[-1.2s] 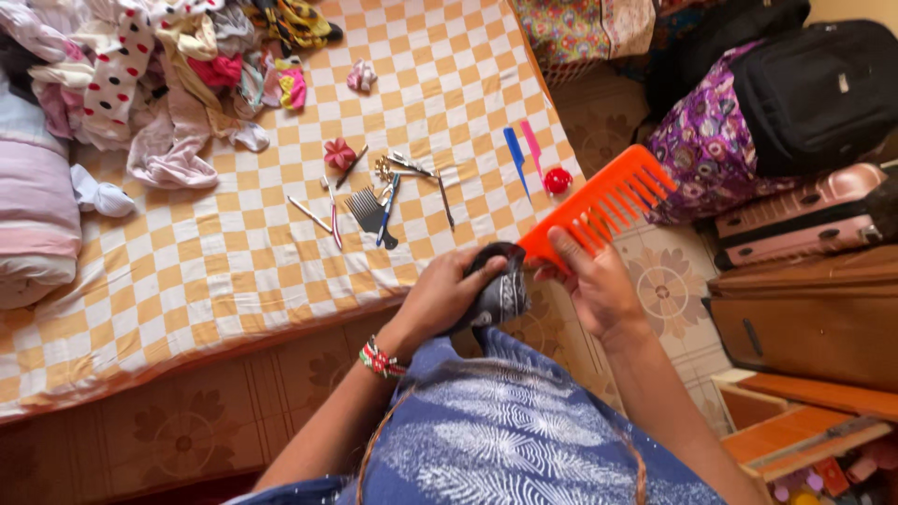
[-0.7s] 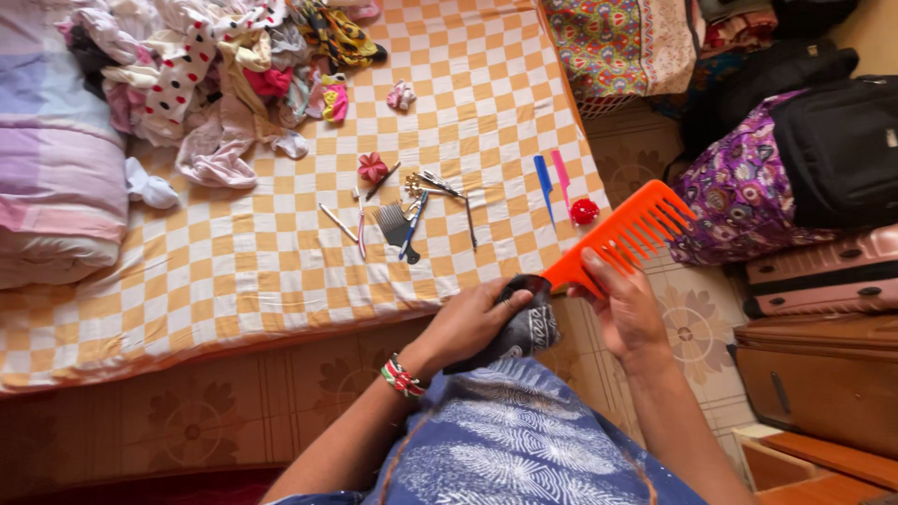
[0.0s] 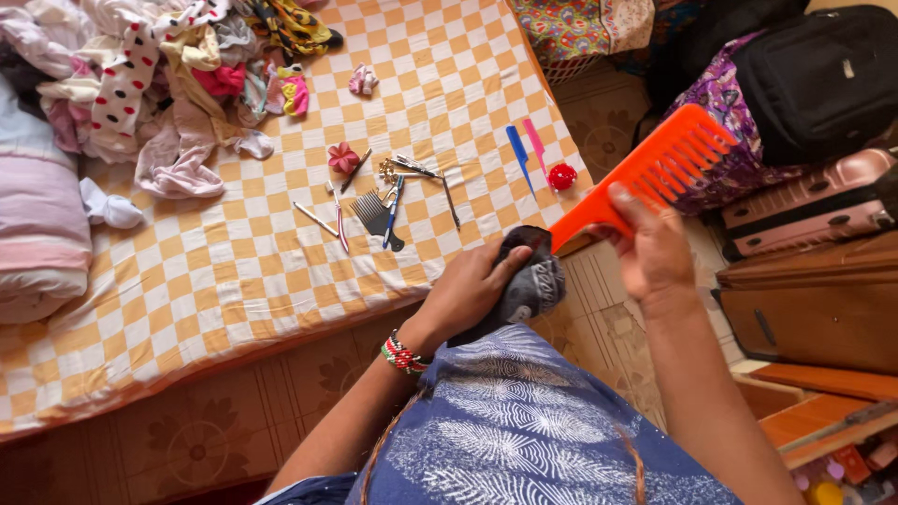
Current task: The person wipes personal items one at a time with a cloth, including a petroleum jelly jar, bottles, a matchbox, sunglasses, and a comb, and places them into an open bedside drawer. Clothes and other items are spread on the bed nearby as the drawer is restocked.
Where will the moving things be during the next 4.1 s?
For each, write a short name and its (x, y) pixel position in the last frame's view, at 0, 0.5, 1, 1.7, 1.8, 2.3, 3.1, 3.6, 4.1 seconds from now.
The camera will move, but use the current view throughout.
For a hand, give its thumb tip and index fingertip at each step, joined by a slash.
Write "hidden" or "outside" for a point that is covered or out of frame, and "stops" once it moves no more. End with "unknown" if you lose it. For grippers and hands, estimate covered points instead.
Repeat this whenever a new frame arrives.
orange wide-tooth comb: (634, 182) (567, 224) (581, 222) (770, 337) (801, 389) outside outside outside outside
black paisley bandana cloth: (525, 283) (494, 300) (476, 312) (527, 352) (558, 360) (691, 464) outside (719, 489) outside
left hand: (521, 253)/(510, 259) (472, 243)/(498, 257) (481, 284)/(492, 275) (537, 319)/(542, 329) (570, 327)/(579, 329) (714, 438)/(711, 445) (887, 503)/outside (731, 469)/(720, 468) (791, 489)/(778, 490)
right hand: (621, 190)/(615, 185) (568, 225)/(559, 221) (567, 229)/(558, 224) (729, 383)/(698, 368) (780, 443)/(736, 422) outside outside outside outside

